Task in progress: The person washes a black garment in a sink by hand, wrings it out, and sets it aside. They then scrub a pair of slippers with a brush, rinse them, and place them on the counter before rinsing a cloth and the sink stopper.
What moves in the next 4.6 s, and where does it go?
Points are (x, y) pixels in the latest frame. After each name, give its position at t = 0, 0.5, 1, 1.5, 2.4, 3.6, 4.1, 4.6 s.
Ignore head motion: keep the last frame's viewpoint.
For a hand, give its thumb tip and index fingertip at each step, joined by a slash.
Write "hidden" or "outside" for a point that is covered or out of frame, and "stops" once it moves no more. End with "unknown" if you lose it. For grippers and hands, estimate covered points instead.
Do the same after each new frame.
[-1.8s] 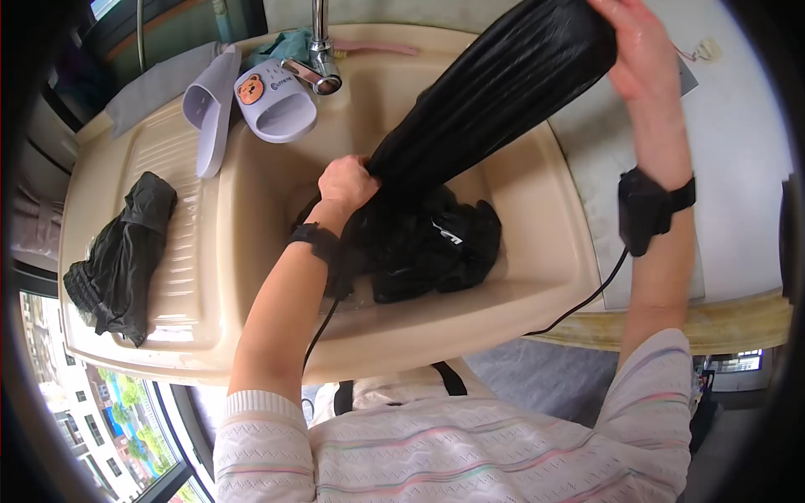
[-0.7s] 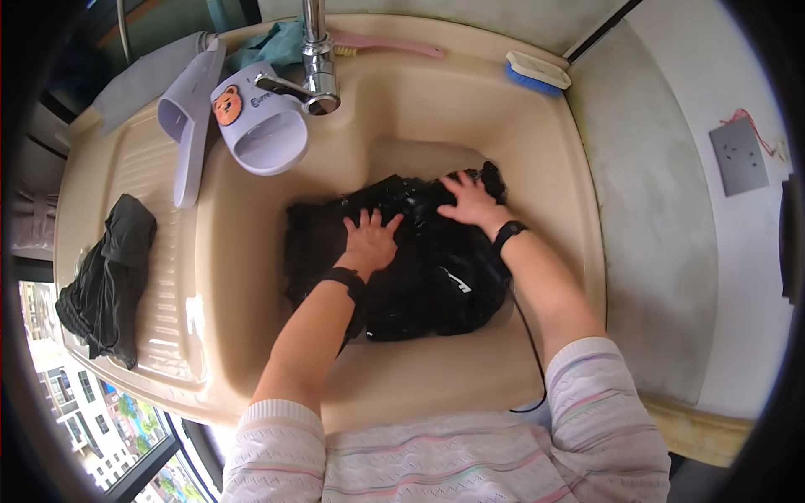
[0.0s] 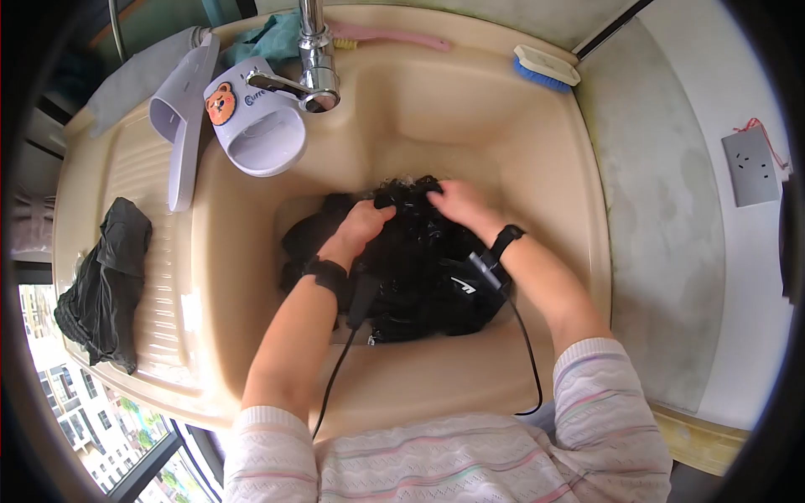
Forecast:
black T-shirt with colorful print: (405, 220) (395, 233) (420, 223) (416, 219) (436, 201) (432, 240) (472, 217) (559, 166)
left hand: (392, 203)/(380, 201) (363, 220)/(362, 194) (375, 208)/(370, 181) (366, 202)/(360, 201) (346, 261)/(349, 236) (346, 242)/(359, 232) unknown
right hand: (430, 197)/(437, 193) (420, 210)/(420, 204) (494, 189)/(499, 160) (459, 164)/(465, 163) (531, 171)/(534, 154) (509, 257)/(502, 244) unknown

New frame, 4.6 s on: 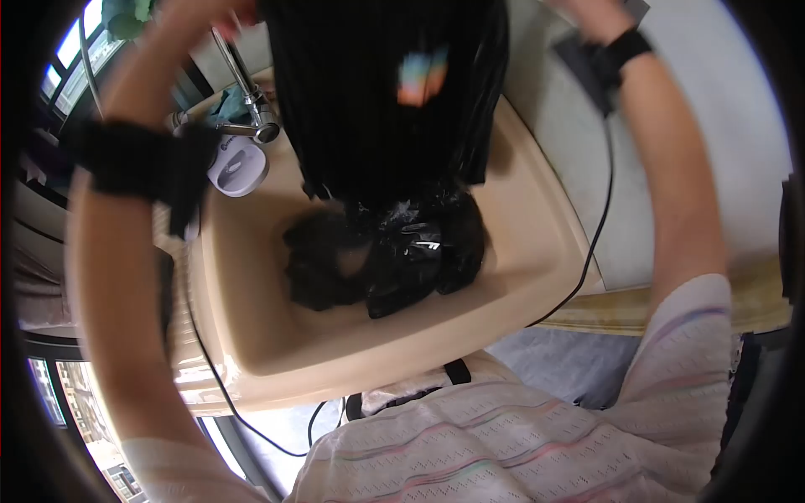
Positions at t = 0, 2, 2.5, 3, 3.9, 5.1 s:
black T-shirt with colorful print: (390, 94) (387, 86) (389, 208) (387, 108) (437, 11) (377, 196)
left hand: outside (274, 23)/(295, 11) (323, 200)/(330, 198) (409, 8)/(414, 14) (271, 252)/(275, 243) (278, 258)/(282, 252)
right hand: outside (475, 7)/(467, 3) (448, 181)/(450, 178) (375, 33)/(378, 27) unknown

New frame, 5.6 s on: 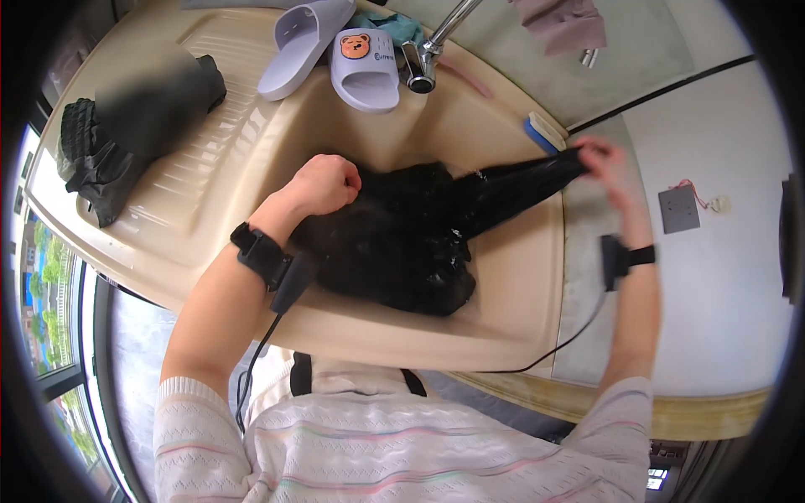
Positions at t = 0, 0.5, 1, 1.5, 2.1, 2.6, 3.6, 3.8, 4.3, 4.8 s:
black T-shirt with colorful print: (491, 199) (595, 130) (432, 197) (422, 208) (619, 158) (458, 196) (495, 168) (526, 131) (538, 129) (465, 205)
left hand: (350, 194)/(353, 189) (350, 193)/(353, 189) (343, 192)/(346, 189) (344, 195)/(346, 190) (349, 202)/(354, 196) (341, 201)/(345, 197) (359, 207)/(367, 191) (386, 213)/(390, 161) (459, 210)/(462, 172) (449, 212)/(455, 180)
right hand: (580, 153)/(574, 147) (735, 89)/(725, 75) (450, 232)/(444, 215) (448, 257)/(442, 251) unknown

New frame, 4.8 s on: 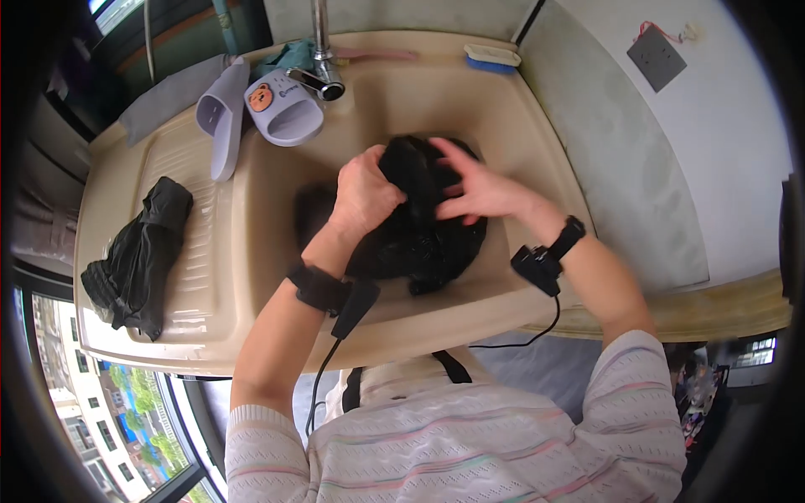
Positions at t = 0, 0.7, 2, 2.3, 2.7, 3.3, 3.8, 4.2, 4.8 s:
black T-shirt with colorful print: (415, 176) (370, 227) (444, 222) (428, 194) (444, 189) (429, 221) (408, 186) (389, 179) (400, 170)
left hand: (400, 191)/(393, 159) (339, 175)/(388, 196) (444, 256)/(425, 206) (393, 182)/(423, 177) (376, 186)/(450, 181) (359, 246)/(394, 208) (356, 238)/(340, 203) (358, 198)/(370, 212) (359, 165)/(356, 146)
right hand: (445, 213)/(440, 142) (379, 252)/(351, 215) (436, 200)/(449, 191) (462, 142)/(450, 153) (477, 101)/(443, 109) (455, 197)/(440, 194) (442, 163)/(436, 145) (406, 141)/(404, 114) (448, 166)/(458, 156)

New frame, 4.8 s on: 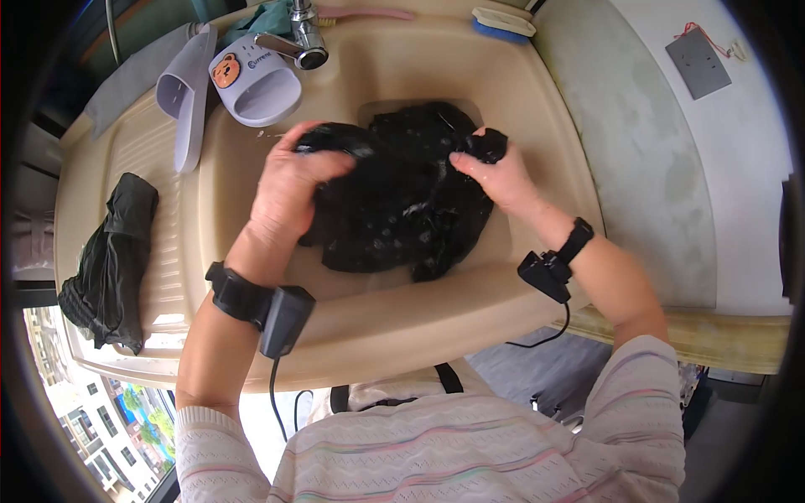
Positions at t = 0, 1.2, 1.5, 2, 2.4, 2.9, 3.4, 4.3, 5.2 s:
black T-shirt with colorful print: (396, 163) (438, 144) (418, 146) (456, 157) (427, 150) (65, 232) (99, 197) stops
black garment with white logo: (402, 233) (402, 233) (402, 233) (402, 233) (402, 233) (402, 233) (383, 196) (397, 183) (391, 170)
left hand: (344, 159)/(341, 132) (311, 124)/(353, 128) (340, 123)/(348, 110) (458, 293)/(477, 268) (374, 223)/(375, 192) (44, 285)/(36, 269) (157, 196)/(157, 166) (343, 168)/(337, 162) (333, 221)/(345, 201)
right hand: (455, 155)/(467, 143) (480, 183)/(525, 158) (499, 118)/(506, 113) (434, 106)/(439, 98) (426, 124)/(431, 111) (416, 185)/(407, 170) (424, 214)/(421, 194) (443, 152)/(454, 138) (436, 214)/(417, 199)

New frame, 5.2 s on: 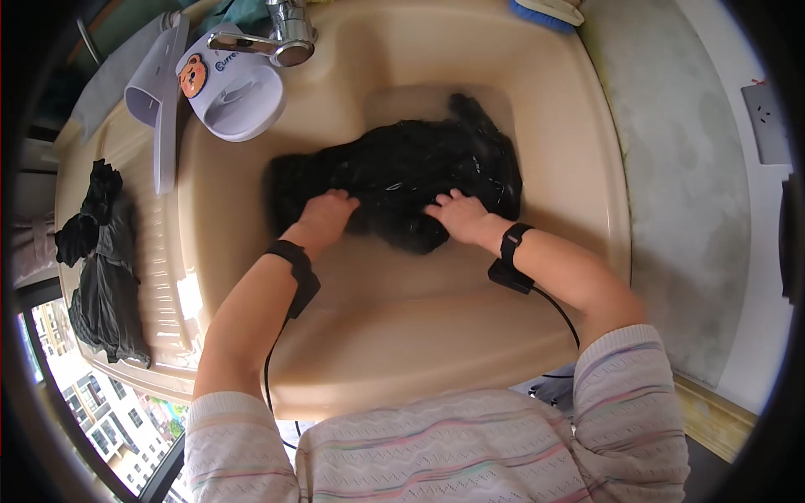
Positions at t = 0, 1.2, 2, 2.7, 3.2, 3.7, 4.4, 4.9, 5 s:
black garment with white logo: (402, 176) (491, 296) (241, 116) (215, 356) (356, 363) (286, 401) (240, 409) (222, 463) (215, 485)
right hand: (451, 226)/(431, 206) (636, 67)/(608, 69) (450, 238)/(443, 140) (450, 236)/(431, 201) (485, 226)/(437, 191) (355, 268)/(306, 215) (322, 305)/(284, 225) (338, 286)/(323, 231) (313, 300)/(300, 236)

